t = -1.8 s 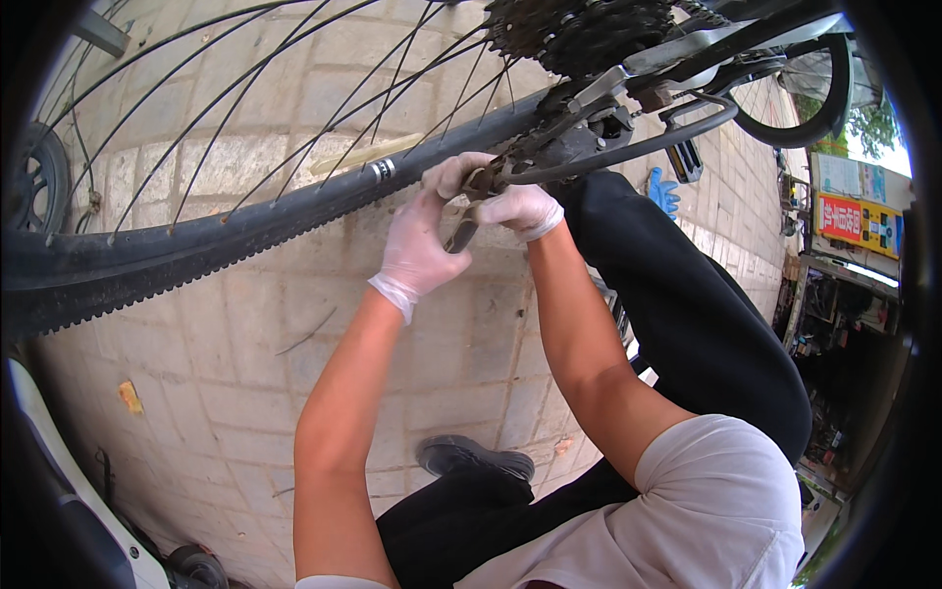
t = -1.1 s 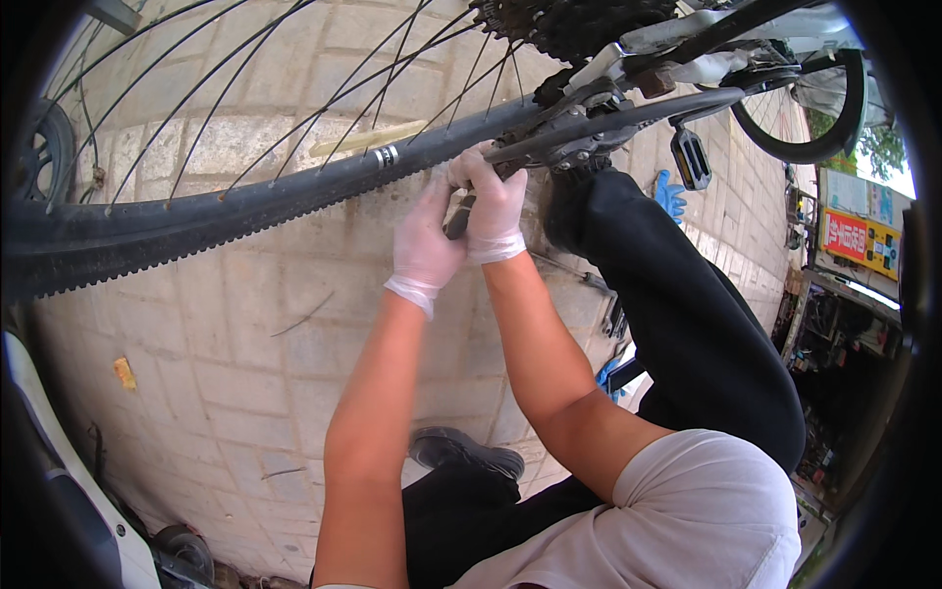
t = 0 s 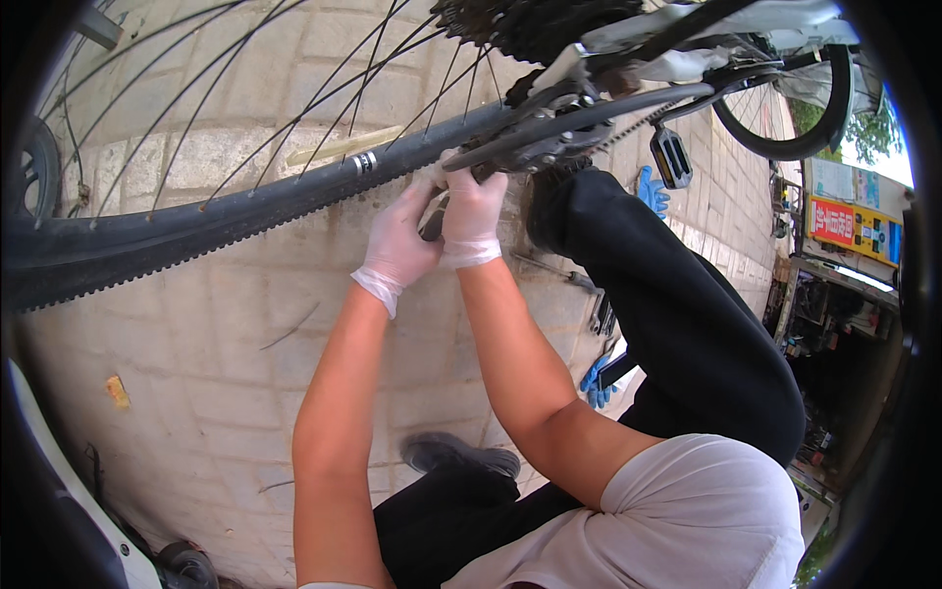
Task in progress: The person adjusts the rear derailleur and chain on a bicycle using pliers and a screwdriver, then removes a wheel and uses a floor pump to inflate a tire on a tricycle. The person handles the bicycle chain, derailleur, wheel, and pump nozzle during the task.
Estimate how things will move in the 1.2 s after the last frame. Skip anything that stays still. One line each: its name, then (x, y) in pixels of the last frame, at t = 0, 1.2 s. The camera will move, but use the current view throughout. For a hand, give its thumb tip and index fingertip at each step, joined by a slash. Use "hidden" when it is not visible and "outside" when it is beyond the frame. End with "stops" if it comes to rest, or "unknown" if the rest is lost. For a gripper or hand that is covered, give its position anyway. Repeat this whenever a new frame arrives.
metal pliers: (433, 221) (439, 295)
left hand: (445, 225)/(443, 180) (369, 237)/(361, 224)
right hand: (447, 163)/(442, 153) (756, 164)/(723, 136)

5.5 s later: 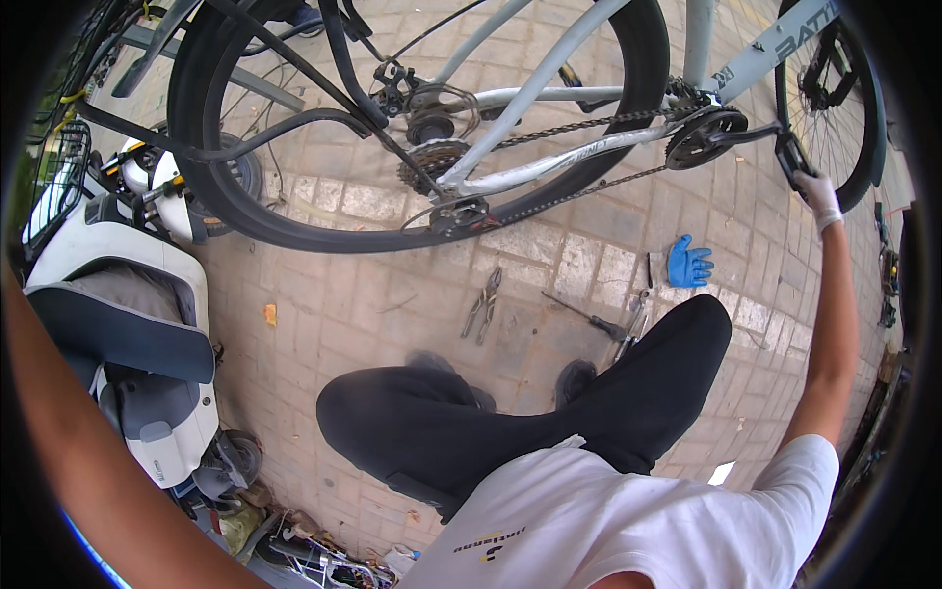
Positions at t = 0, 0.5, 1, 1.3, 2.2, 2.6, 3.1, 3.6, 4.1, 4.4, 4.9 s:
silver mountain bicycle: (567, 96) (553, 93) outside stops
right hand: (794, 166)/(794, 164) (778, 171)/(781, 170) (715, 353)/(716, 353) (668, 565)/(665, 568) (808, 496)/(800, 501) (866, 435)/(858, 439) unknown

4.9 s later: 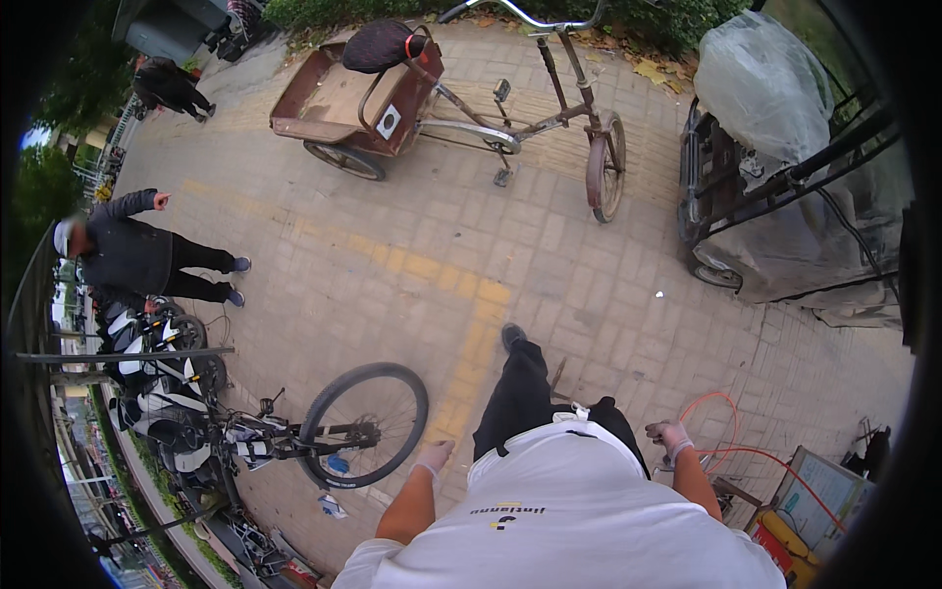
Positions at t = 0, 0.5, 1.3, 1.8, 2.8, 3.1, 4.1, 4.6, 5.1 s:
maroon cargo tricycle: (412, 110) (412, 110) (412, 110) (412, 110) (398, 104) (392, 91) (412, 80) (417, 76) (570, 131)
left hand: (453, 440)/(450, 444) (415, 323)/(417, 326) (381, 338)/(389, 346) (272, 169)/(279, 178) (274, 122)/(288, 126) (280, 77)/(291, 82) (367, 8)/(367, 4) (384, 4)/outside (317, 23)/(322, 20)
right hand: (652, 429)/(648, 425) (644, 247)/(640, 251) (441, 162)/(449, 171) (357, 161)/(366, 169) (369, 132)/(371, 139) (372, 87)/(378, 93) (424, 13)/(420, 16) (348, 3)/(364, 10) outside

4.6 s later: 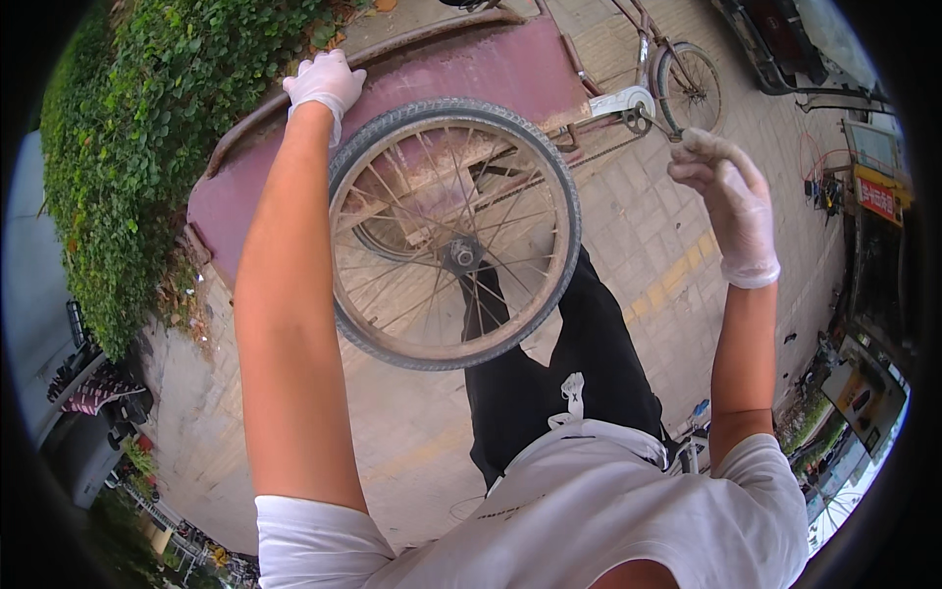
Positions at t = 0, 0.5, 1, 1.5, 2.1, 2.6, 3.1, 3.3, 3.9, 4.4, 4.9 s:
maroon cargo tricycle: (478, 133) (735, 85) stops
orange air hose with inflator gauge: hidden hidden (805, 159) (805, 159) (805, 159) (805, 159) (805, 159) (805, 159) (805, 159) (805, 159) (815, 188)
thin metal rod: hidden hidden hidden hidden hidden hidden hidden hidden (844, 204) (813, 209) (838, 210)
left hand: (360, 72)/(337, 59) (322, 276)/(302, 253) (497, 363)/(481, 360) (625, 220)/(611, 214) (771, 189)/(760, 177) (816, 176)/(808, 170) (838, 188)/(830, 182) (838, 194)/(831, 188) (841, 199)/(836, 195) (812, 182)/(814, 175) (820, 200)/(818, 196)

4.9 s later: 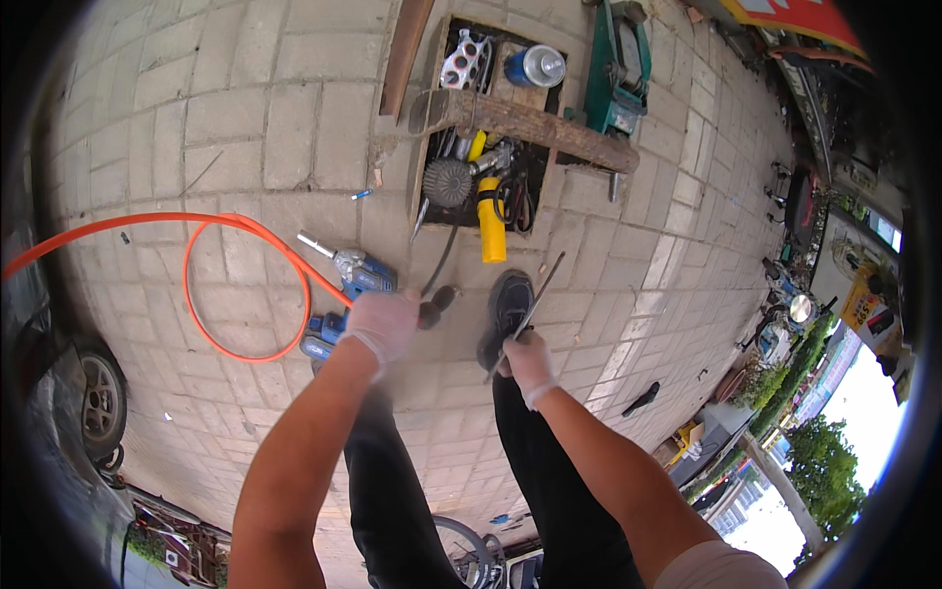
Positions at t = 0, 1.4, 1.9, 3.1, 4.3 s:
wooden toolbox with tools: (490, 130) (610, 394) (521, 460) (223, 577) (253, 577)
orange air hose with inflator gauge: (361, 305) (234, 577) outside hidden outside
left hand: (410, 323)/(403, 302) outside outside unknown
right hand: (506, 341)/(506, 347) (645, 407)/(666, 367) (594, 487)/(617, 458) outside/(229, 584) (256, 584)/(259, 580)

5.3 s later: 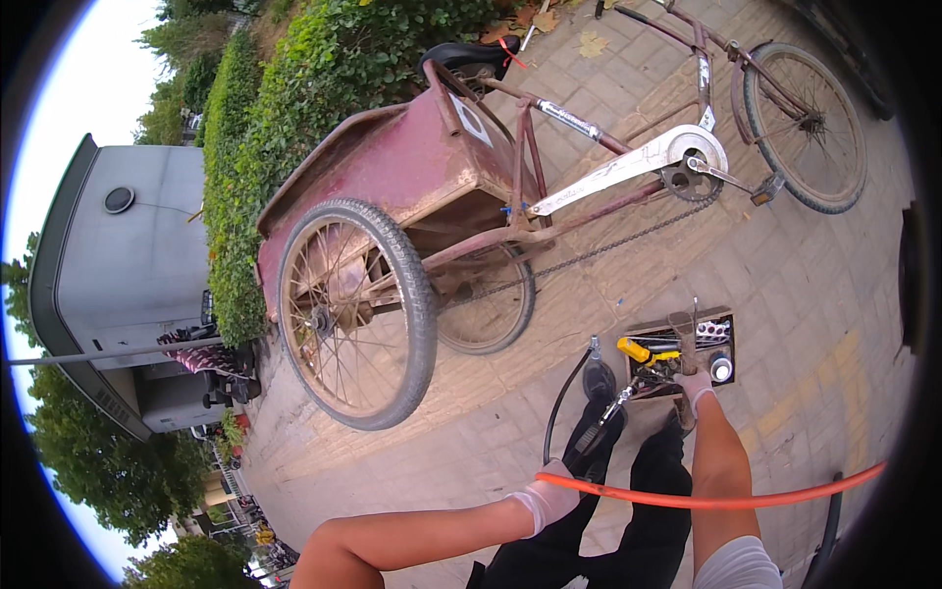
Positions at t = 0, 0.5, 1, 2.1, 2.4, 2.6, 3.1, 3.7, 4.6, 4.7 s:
orange air hose with inflator gauge: (567, 479) (522, 459) (459, 524) (411, 499) (394, 498) (367, 512) (400, 536) (479, 587) (662, 443) (663, 440)
left hand: (557, 497)/(559, 490) (535, 494)/(526, 485) (544, 460)/(549, 440) (428, 510)/(430, 499) (405, 515)/(409, 509) (396, 522)/(400, 514) (413, 555)/(419, 551) outside (433, 392)/(411, 348) (435, 396)/(409, 353)

